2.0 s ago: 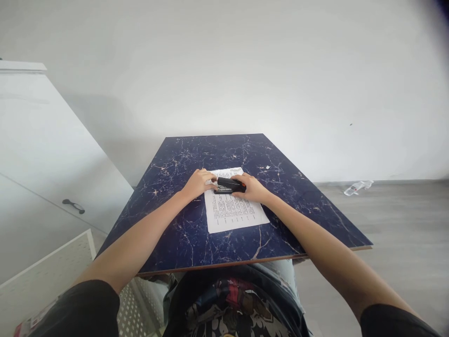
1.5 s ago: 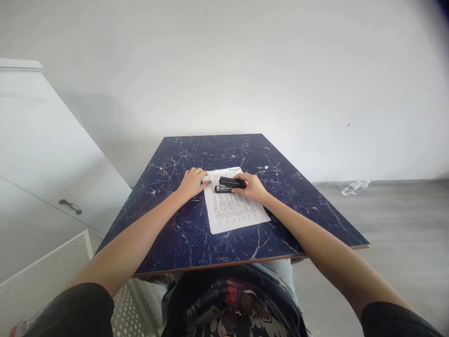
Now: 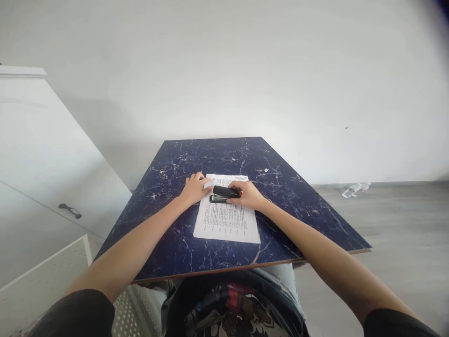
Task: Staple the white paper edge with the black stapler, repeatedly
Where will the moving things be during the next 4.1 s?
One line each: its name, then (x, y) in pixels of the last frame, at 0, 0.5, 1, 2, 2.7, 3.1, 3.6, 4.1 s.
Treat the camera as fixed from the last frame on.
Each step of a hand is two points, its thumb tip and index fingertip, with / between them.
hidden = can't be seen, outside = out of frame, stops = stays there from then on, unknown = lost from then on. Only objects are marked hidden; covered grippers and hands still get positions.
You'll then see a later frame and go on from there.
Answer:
black stapler: (224, 194) (255, 190) (275, 191) (277, 191) (277, 191) (273, 190) (230, 193) (182, 196)
white printed paper sheets: (227, 209) (260, 205) (279, 205) (279, 203) (279, 203) (277, 204) (236, 206) (187, 212)
left hand: (211, 187)/(211, 181) (210, 184)/(211, 179) (210, 185)/(211, 182) (209, 185)/(211, 182) (209, 185)/(211, 182) (209, 183)/(211, 182) (274, 326)/(269, 326) unknown
right hand: (229, 201)/(229, 193) (258, 197)/(256, 192) (282, 198)/(273, 191) (293, 158)/(303, 171) (273, 182)/(266, 176) (273, 196)/(262, 187) (228, 199)/(224, 193) (175, 207)/(182, 200)

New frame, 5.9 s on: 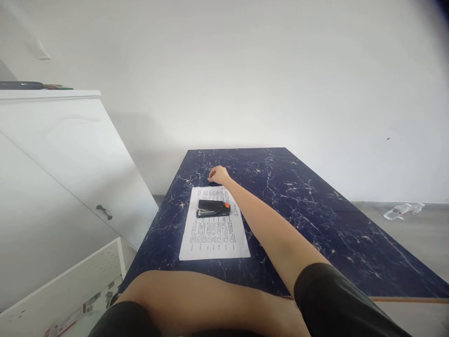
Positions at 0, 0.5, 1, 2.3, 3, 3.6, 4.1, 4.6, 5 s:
black stapler: (213, 208) (213, 208) (209, 208) (290, 187) (289, 189) (287, 191) (286, 194) (282, 199) (280, 199)
white printed paper sheets: (213, 223) (213, 223) (215, 221) (249, 216) (252, 212) (252, 217) (245, 211) (243, 206) (249, 208)
right hand: (206, 176)/(208, 175) (208, 177)/(208, 177) (211, 217)/(212, 211) (294, 191)/(295, 188) (291, 194)/(292, 189) (290, 197)/(287, 190) (289, 200)/(289, 195) (284, 209)/(286, 204) (281, 208)/(283, 203)

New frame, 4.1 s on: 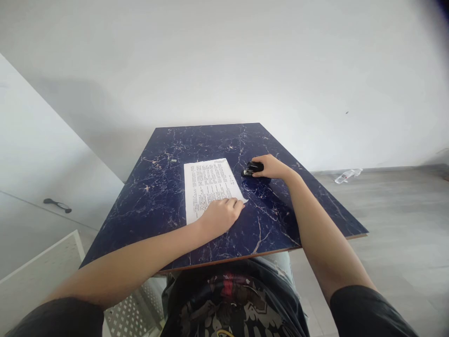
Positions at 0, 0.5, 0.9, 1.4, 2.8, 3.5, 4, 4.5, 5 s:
black stapler: (254, 169) (250, 174) (248, 174) (250, 168) (251, 170) (249, 171) (245, 170) stops
white printed paper sheets: (213, 189) (209, 184) (215, 186) (219, 188) (224, 203) stops
left hand: (241, 207)/(237, 208) (234, 194)/(233, 194) (242, 206)/(239, 203) (246, 213)/(242, 212) (241, 204)/(243, 188) (238, 201)/(242, 187) stops
right hand: (254, 175)/(254, 170) (247, 184)/(250, 178) (245, 182)/(248, 177) (247, 174)/(245, 170) (249, 176)/(249, 172) (245, 178)/(247, 175) (238, 157)/(239, 170) (237, 160)/(241, 171) (236, 161)/(241, 171)

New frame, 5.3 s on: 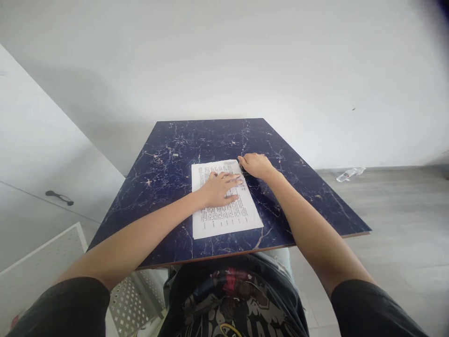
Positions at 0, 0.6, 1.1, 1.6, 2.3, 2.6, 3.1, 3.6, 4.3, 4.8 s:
black stapler: (246, 167) (255, 167) (249, 167) (255, 166) (265, 164) (264, 165) (249, 155) (228, 163) (221, 168) (221, 169)
left hand: (240, 197)/(245, 183) (240, 197)/(245, 183) (240, 197)/(245, 183) (240, 197)/(244, 184) (226, 179)/(228, 179) (234, 191)/(230, 178) (241, 204)/(228, 178) (224, 174)/(218, 180) (198, 157)/(205, 159) (197, 157)/(205, 160)
right hand: (239, 157)/(243, 166) (238, 163)/(242, 167) (244, 153)/(246, 164) (252, 150)/(254, 161) (260, 163)/(261, 161) (267, 172)/(259, 160) (254, 159)/(254, 154) (227, 168)/(225, 160) (222, 171)/(219, 160) (230, 162)/(227, 165)

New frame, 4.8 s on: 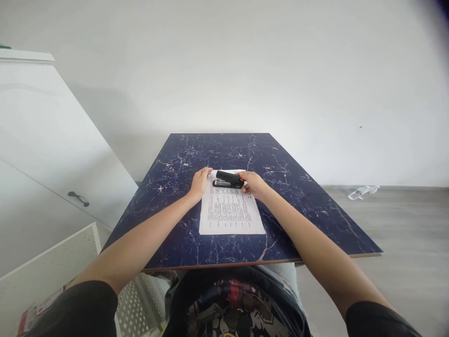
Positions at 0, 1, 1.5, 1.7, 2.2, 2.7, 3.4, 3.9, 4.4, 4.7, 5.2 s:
black stapler: (229, 180) (227, 179) (222, 173) (222, 176) (230, 170) (222, 182) (226, 183) stops
small strip of staples: hidden hidden hidden hidden hidden hidden (226, 173) (229, 176) (251, 161) (279, 165) (276, 166)
left hand: (206, 167)/(214, 170) (198, 165)/(207, 166) (201, 165)/(208, 167) (202, 166)/(211, 167) (195, 166)/(194, 167) (207, 170)/(208, 166) (227, 177)/(223, 172) (229, 180)/(224, 178) (210, 167)/(210, 163) (188, 168)/(188, 162) (186, 168)/(190, 164)
right hand: (237, 173)/(234, 176) (231, 187)/(230, 179) (235, 176)/(227, 173) (233, 181)/(222, 180) (235, 174)/(235, 168) (226, 187)/(229, 182) (233, 179)/(229, 169) (233, 182)/(229, 176) (254, 163)/(255, 163) (281, 166)/(281, 167) (280, 168)/(279, 166)

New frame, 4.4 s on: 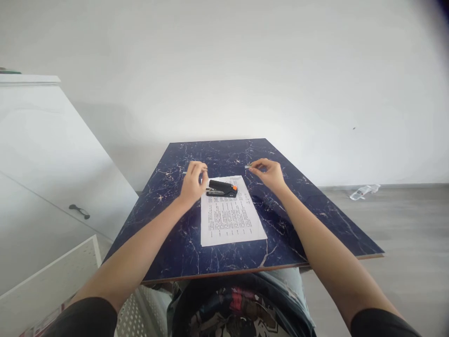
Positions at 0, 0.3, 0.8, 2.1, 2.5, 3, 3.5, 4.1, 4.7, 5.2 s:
small strip of staples: (184, 172) (184, 172) hidden (180, 166) (190, 169) (199, 172) (202, 172) (200, 174) hidden hidden
small strip of staples: (248, 167) (276, 169) (273, 170) hidden hidden hidden hidden hidden hidden hidden
left hand: (207, 175)/(207, 171) (187, 176)/(187, 170) (185, 176)/(189, 172) (181, 166)/(178, 163) (194, 168)/(190, 167) (203, 172)/(201, 170) (204, 172)/(204, 171) (202, 174)/(202, 173) (206, 181)/(211, 180) (207, 184)/(212, 184)
right hand: (250, 168)/(251, 168) (278, 170)/(278, 171) (277, 172)/(276, 170) (265, 172)/(261, 171) (236, 181)/(233, 178) (230, 193)/(225, 183) (232, 188)/(229, 180) stops

